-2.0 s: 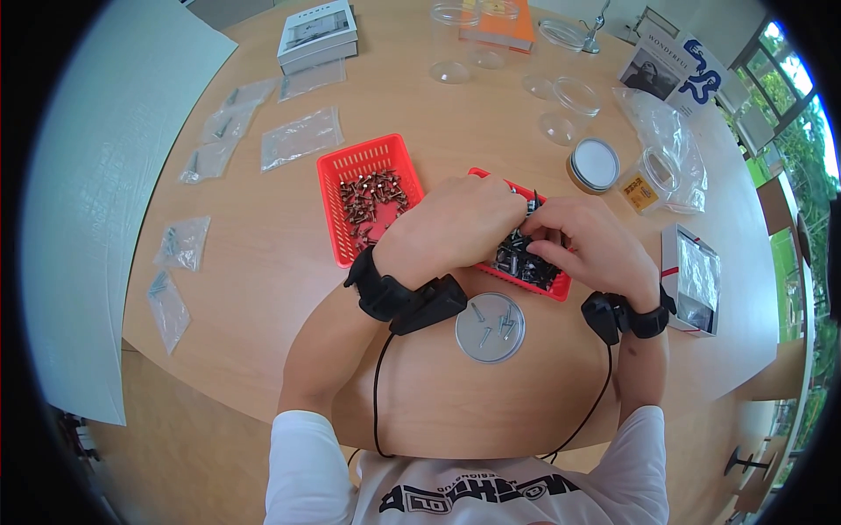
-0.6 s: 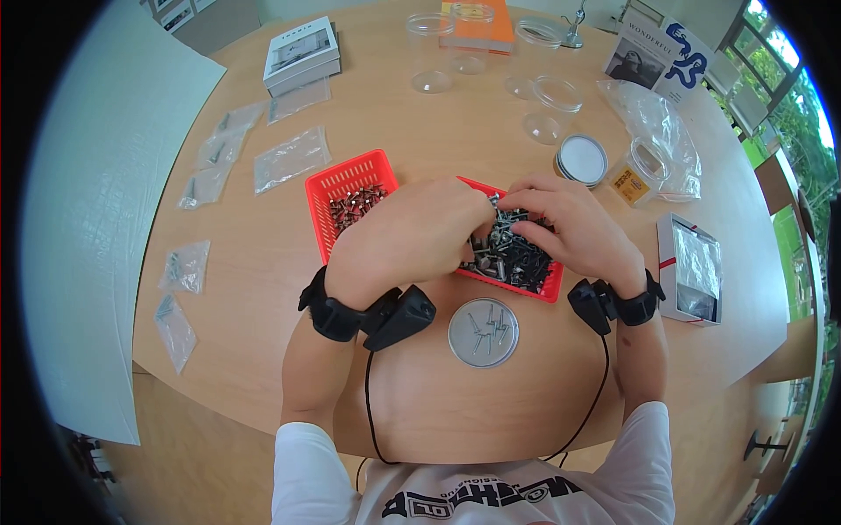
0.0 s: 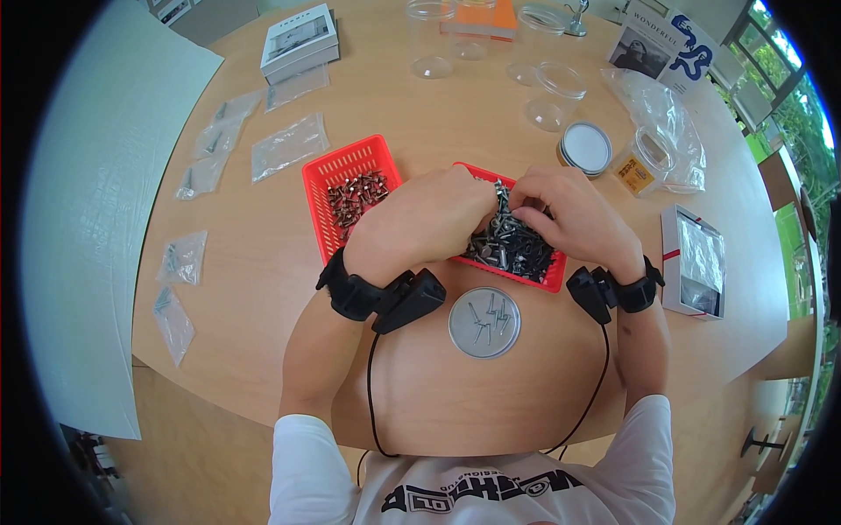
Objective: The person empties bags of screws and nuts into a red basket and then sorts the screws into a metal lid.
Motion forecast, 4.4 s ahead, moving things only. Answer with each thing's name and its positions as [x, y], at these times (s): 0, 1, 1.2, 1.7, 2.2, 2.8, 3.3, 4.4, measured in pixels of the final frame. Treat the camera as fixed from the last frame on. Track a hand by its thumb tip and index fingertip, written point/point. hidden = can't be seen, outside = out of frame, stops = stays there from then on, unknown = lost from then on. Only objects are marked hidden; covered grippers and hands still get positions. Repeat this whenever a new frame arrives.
silver screw: hidden hidden hidden hidden hidden [514, 218] [480, 316] hidden
left hand: [460, 226]/[467, 223] [466, 209]/[472, 196] [466, 207]/[474, 194] [467, 223]/[474, 214] [491, 268]/[493, 264] [449, 232]/[451, 221] [450, 231]/[452, 213] [438, 234]/[443, 216]
right hand: [524, 212]/[520, 206] [519, 224]/[513, 211] [520, 219]/[515, 211] [529, 198]/[526, 190] [532, 204]/[529, 198] [523, 218]/[529, 211] [492, 320]/[497, 307] [522, 312]/[507, 292]

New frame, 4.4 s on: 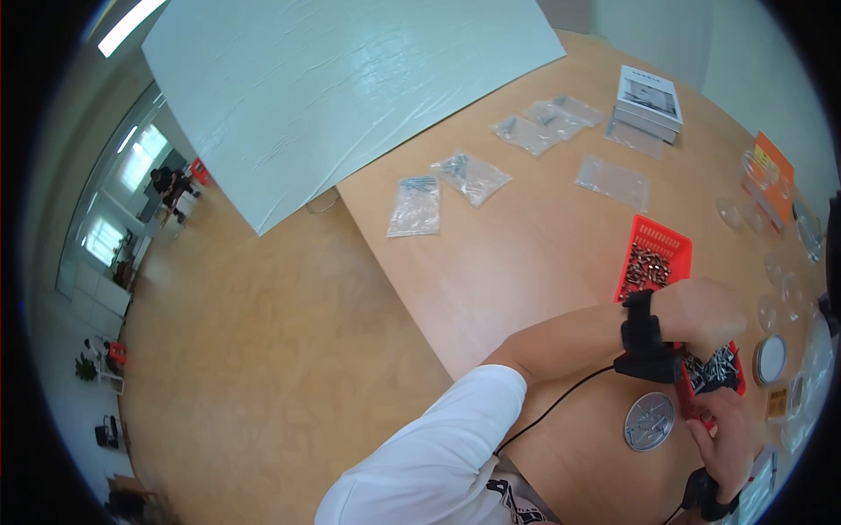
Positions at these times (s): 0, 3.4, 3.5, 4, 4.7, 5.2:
left hand: [698, 343]/[706, 335] [704, 386]/[714, 361] [707, 388]/[716, 362] [709, 347]/[721, 329] [711, 327]/[719, 323] [715, 325]/[718, 324]
right hand: [692, 428]/[699, 409] [768, 391]/[762, 401] [767, 398]/[762, 405] [765, 399]/[763, 396] [728, 353]/[727, 341] [727, 352]/[728, 347]

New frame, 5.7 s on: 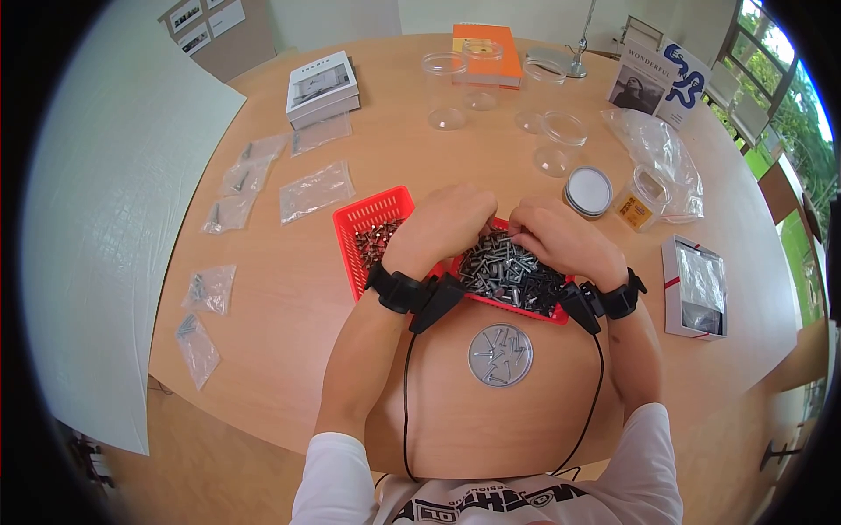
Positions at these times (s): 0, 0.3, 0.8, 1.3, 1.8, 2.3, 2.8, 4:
silver screw: hidden [519, 242] [555, 325] [535, 353] [520, 345] hidden hidden hidden
left hand: [478, 227]/[478, 223] [477, 229]/[474, 223] [518, 328]/[517, 322] [502, 310]/[506, 305] [487, 313]/[487, 303] [456, 251]/[464, 230] [480, 260]/[486, 247] [480, 300]/[478, 296]
right hand: [517, 237]/[519, 233] [528, 246]/[533, 240] [571, 324]/[574, 318] [560, 348]/[554, 339] [540, 338]/[532, 326] [546, 256]/[542, 239] [517, 255]/[509, 245] [510, 255]/[509, 249]

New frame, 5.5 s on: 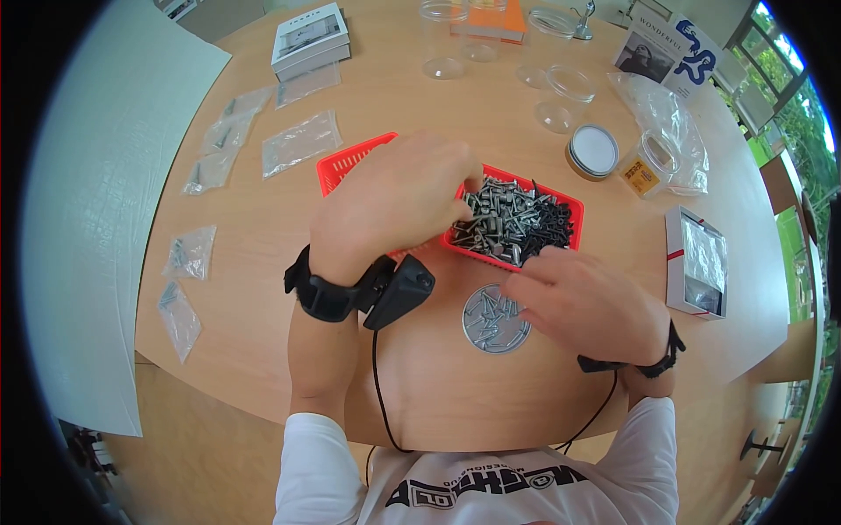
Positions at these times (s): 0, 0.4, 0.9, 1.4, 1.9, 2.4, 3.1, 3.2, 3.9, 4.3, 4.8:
left hand: [454, 207]/[458, 195] [448, 210]/[462, 183] [455, 214]/[460, 197] [458, 197]/[461, 189] [466, 198]/[473, 188] [458, 196]/[472, 190] [461, 186]/[476, 183] [459, 190]/[474, 188] [473, 187]/[464, 184] [481, 189]/[484, 182] [491, 216]/[488, 209]
right hand: [538, 309]/[530, 298] [525, 490]/[513, 484] [560, 507]/outside [507, 209]/[497, 187] [506, 203]/[493, 188] [504, 205]/[494, 192] [510, 201]/[509, 194] [514, 200]/[514, 192] [517, 302]/[516, 287] [516, 307]/[517, 300] [525, 313]/[516, 298]

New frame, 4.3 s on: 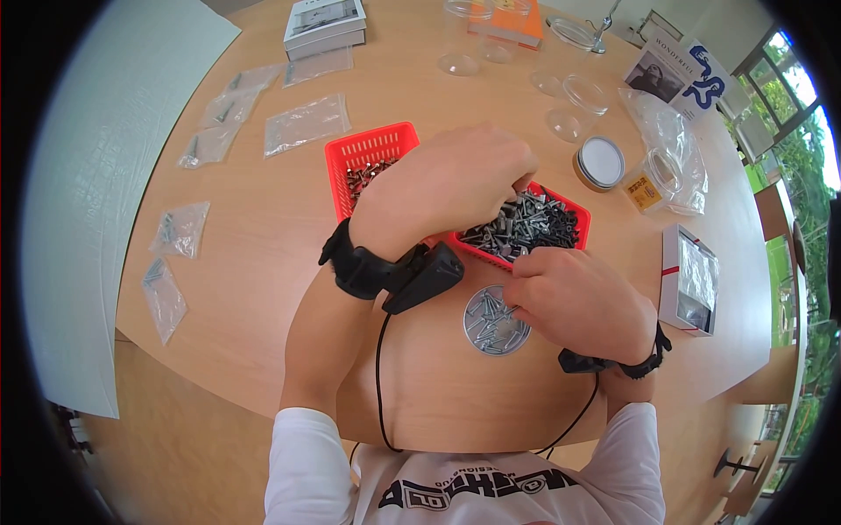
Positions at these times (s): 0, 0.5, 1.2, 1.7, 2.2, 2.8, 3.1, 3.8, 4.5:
silver screw: hidden hidden hidden hidden hidden hidden hidden [536, 229] [556, 206]
left hand: [500, 188]/[502, 182] [511, 216]/[508, 208] [519, 305]/[520, 301] [497, 229]/[510, 214] [462, 226]/[481, 201] [472, 222]/[479, 216] [471, 227]/[475, 223] [478, 228]/[488, 228] [515, 277]/[520, 270]
right hand: [524, 309]/[526, 302] [534, 316]/[526, 300] [603, 282]/[598, 236] [597, 250]/[591, 214] [533, 243]/[526, 213] [535, 218]/[532, 210] [541, 212]/[536, 200] [549, 230]/[542, 218] [579, 221]/[575, 214]

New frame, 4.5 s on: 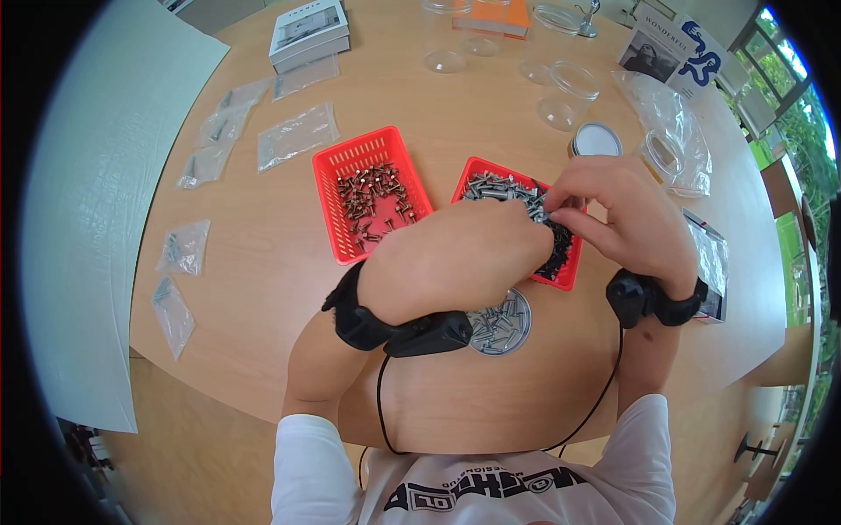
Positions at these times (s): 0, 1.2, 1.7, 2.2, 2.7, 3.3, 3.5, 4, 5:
left hand: [503, 278]/[508, 269] [458, 217]/[467, 201] [470, 219]/[485, 203] [478, 241]/[482, 235] [453, 213]/[467, 188] [470, 209]/[477, 196] [479, 185]/[480, 179] [488, 222]/[500, 212] [445, 219]/[458, 191]
right hand: [566, 216]/[561, 207] [530, 290]/[522, 285] [530, 217]/[520, 204] [533, 214]/[523, 198] [528, 216]/[522, 200] [516, 215]/[522, 206] [531, 220]/[538, 213] [539, 301]/[526, 282] [517, 220]/[509, 197]

